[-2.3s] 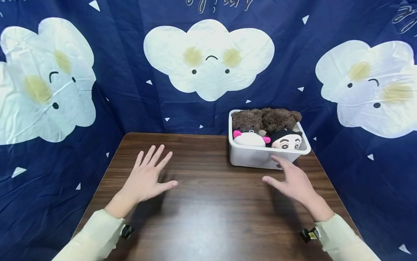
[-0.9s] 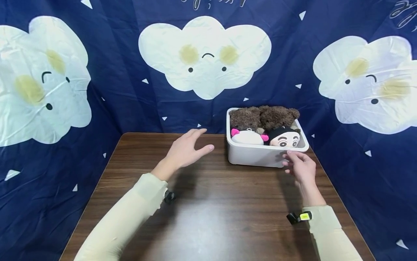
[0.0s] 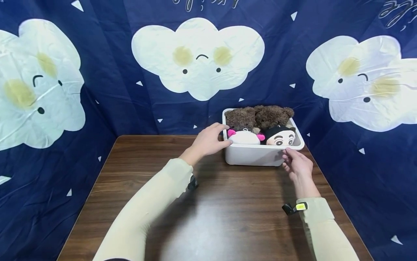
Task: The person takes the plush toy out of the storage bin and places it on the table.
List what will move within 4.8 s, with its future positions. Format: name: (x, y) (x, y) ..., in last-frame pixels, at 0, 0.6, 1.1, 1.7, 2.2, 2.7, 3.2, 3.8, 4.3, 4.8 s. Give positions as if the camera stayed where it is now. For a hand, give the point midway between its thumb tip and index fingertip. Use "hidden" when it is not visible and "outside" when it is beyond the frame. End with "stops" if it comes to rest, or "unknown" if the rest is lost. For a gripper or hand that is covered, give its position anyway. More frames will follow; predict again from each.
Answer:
pink and white panda plush: (245, 138) (245, 138) (249, 139) (251, 139) (247, 132) (242, 124) (222, 112) (181, 117) (152, 125) (136, 132)
left hand: (225, 134) (237, 136) (240, 137) (240, 137) (242, 123) (237, 111) (214, 97) (168, 102) (138, 113) (121, 119)

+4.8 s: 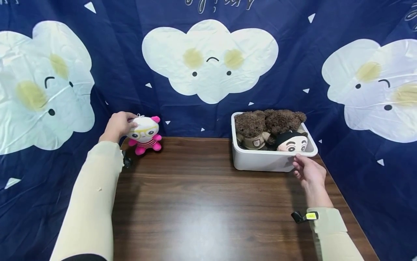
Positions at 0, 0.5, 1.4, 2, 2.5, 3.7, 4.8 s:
left hand: (130, 121) (127, 120) (127, 117) (169, 108) (227, 121) (279, 142) (281, 133)

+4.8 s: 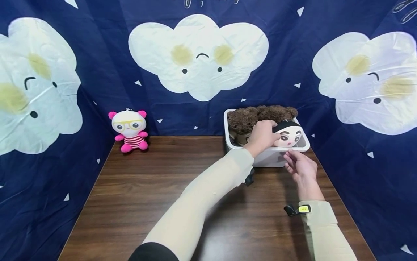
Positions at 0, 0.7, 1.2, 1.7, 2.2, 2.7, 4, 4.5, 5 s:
Shin-chan boy plush: (287, 136) (286, 132) (275, 127) (251, 118) (209, 107) (182, 114) (170, 132) (173, 131) (174, 132)
left hand: (273, 129) (272, 122) (262, 113) (236, 100) (192, 92) (164, 101) (156, 118) stops

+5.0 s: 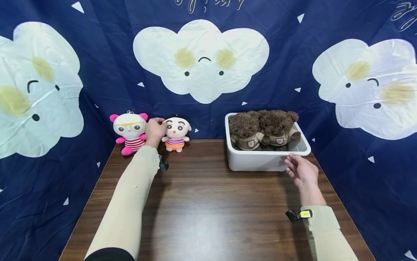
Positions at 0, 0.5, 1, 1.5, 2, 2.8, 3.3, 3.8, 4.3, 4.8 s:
brown teddy bear in beige shirt: (246, 133) (246, 133) (246, 133) (246, 133) (246, 133) (252, 133) (252, 135) (255, 133) (261, 130) (257, 118)
left hand: (158, 121) (161, 123) (164, 115) (204, 115) (232, 119) (234, 122) (237, 128) (245, 122) (252, 110) (240, 87)

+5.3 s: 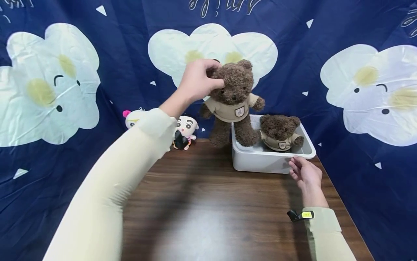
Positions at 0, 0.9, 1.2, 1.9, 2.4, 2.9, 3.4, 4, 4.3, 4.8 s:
brown teddy bear in beige shirt: (232, 105) (152, 136) (137, 143) (129, 147) (135, 149) (136, 148) stops
left hand: (217, 76) (133, 110) (119, 118) (107, 127) (114, 135) (121, 129) (128, 124) (157, 117) (190, 114) (235, 114)

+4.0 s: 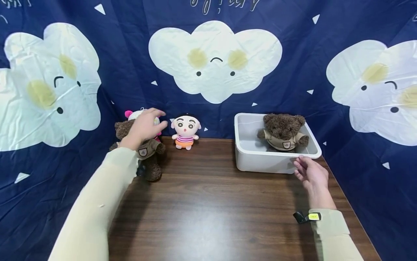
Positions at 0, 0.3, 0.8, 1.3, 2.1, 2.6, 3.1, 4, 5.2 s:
left hand: (159, 118) (193, 114) (239, 113) (265, 120) (278, 125) (280, 128) (279, 129) (279, 130) (272, 114)

